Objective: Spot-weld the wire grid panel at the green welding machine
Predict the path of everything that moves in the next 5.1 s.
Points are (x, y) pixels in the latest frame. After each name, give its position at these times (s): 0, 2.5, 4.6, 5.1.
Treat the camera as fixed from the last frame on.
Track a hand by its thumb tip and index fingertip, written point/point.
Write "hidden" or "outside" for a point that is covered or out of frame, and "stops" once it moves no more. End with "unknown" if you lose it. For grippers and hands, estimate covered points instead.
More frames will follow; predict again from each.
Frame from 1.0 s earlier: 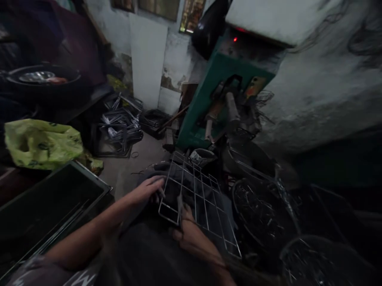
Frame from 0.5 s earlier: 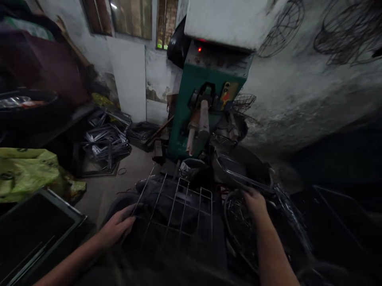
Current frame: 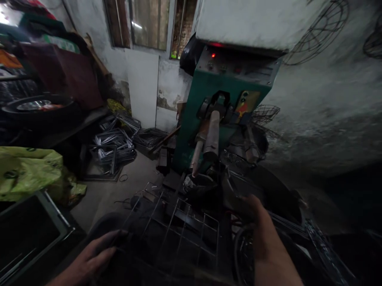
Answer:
wire grid panel: hidden (166, 263) hidden (171, 221)

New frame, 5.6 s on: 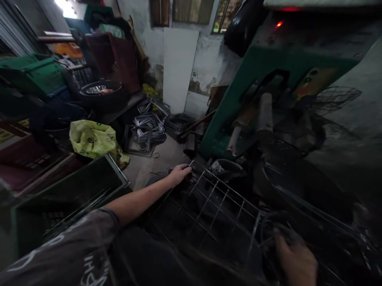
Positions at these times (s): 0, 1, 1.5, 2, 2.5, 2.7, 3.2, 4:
wire grid panel: (206, 213) (204, 209) (204, 210) (201, 212) (201, 209) (201, 209) (215, 198) (210, 188)
small rectangular wire loop: hidden hidden (224, 199) (219, 193) (218, 191) (218, 191) (219, 182) (221, 168)
left hand: (195, 167)/(193, 169) (194, 167)/(192, 169) (193, 166)/(191, 169) (193, 166)/(192, 169) (192, 167)/(191, 169) (192, 167)/(191, 169) (183, 161)/(185, 160) (187, 149)/(187, 150)

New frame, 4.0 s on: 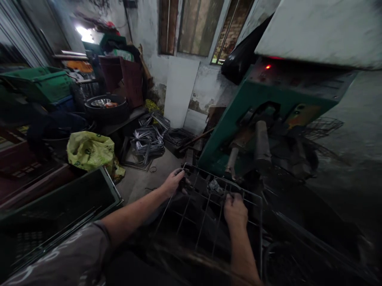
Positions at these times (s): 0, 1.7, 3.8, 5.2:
wire grid panel: (209, 214) (229, 217) (223, 235) (226, 224)
small rectangular wire loop: (220, 191) (227, 189) (243, 214) (226, 188)
left hand: (186, 171)/(186, 171) (210, 172)/(210, 173) (206, 193)/(210, 201) (206, 182)/(212, 191)
right hand: (229, 196)/(229, 196) (252, 203)/(253, 207) (306, 252)/(304, 252) (245, 191)/(242, 187)

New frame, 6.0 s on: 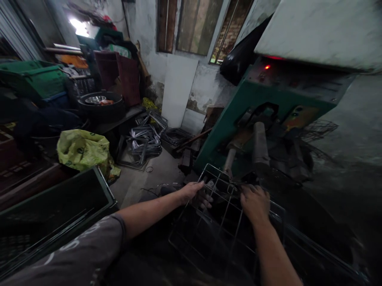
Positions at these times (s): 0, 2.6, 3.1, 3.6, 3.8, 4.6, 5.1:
wire grid panel: (226, 221) (206, 211) (212, 228) (209, 228) (208, 227) (215, 222) (224, 211)
small rectangular wire loop: (223, 186) (217, 177) (219, 187) (219, 194) (219, 191) (225, 189) (230, 178)
long narrow wire piece: hidden hidden hidden (219, 232) (213, 230) (218, 224) (221, 209)
left hand: (204, 180)/(212, 190) (180, 187)/(186, 192) (178, 188)/(183, 196) (184, 191)/(186, 198) (183, 191)/(186, 197) (188, 188)/(188, 196) (194, 178)/(194, 186)

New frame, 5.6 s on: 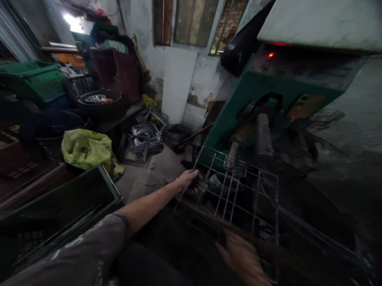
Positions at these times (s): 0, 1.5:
wire grid panel: (232, 200) (217, 157)
small rectangular wire loop: (236, 167) (217, 136)
long narrow wire piece: (227, 197) (217, 157)
left hand: (200, 170)/(201, 177) (190, 147)/(193, 152)
right hand: (221, 241)/(217, 222) (241, 182)/(242, 176)

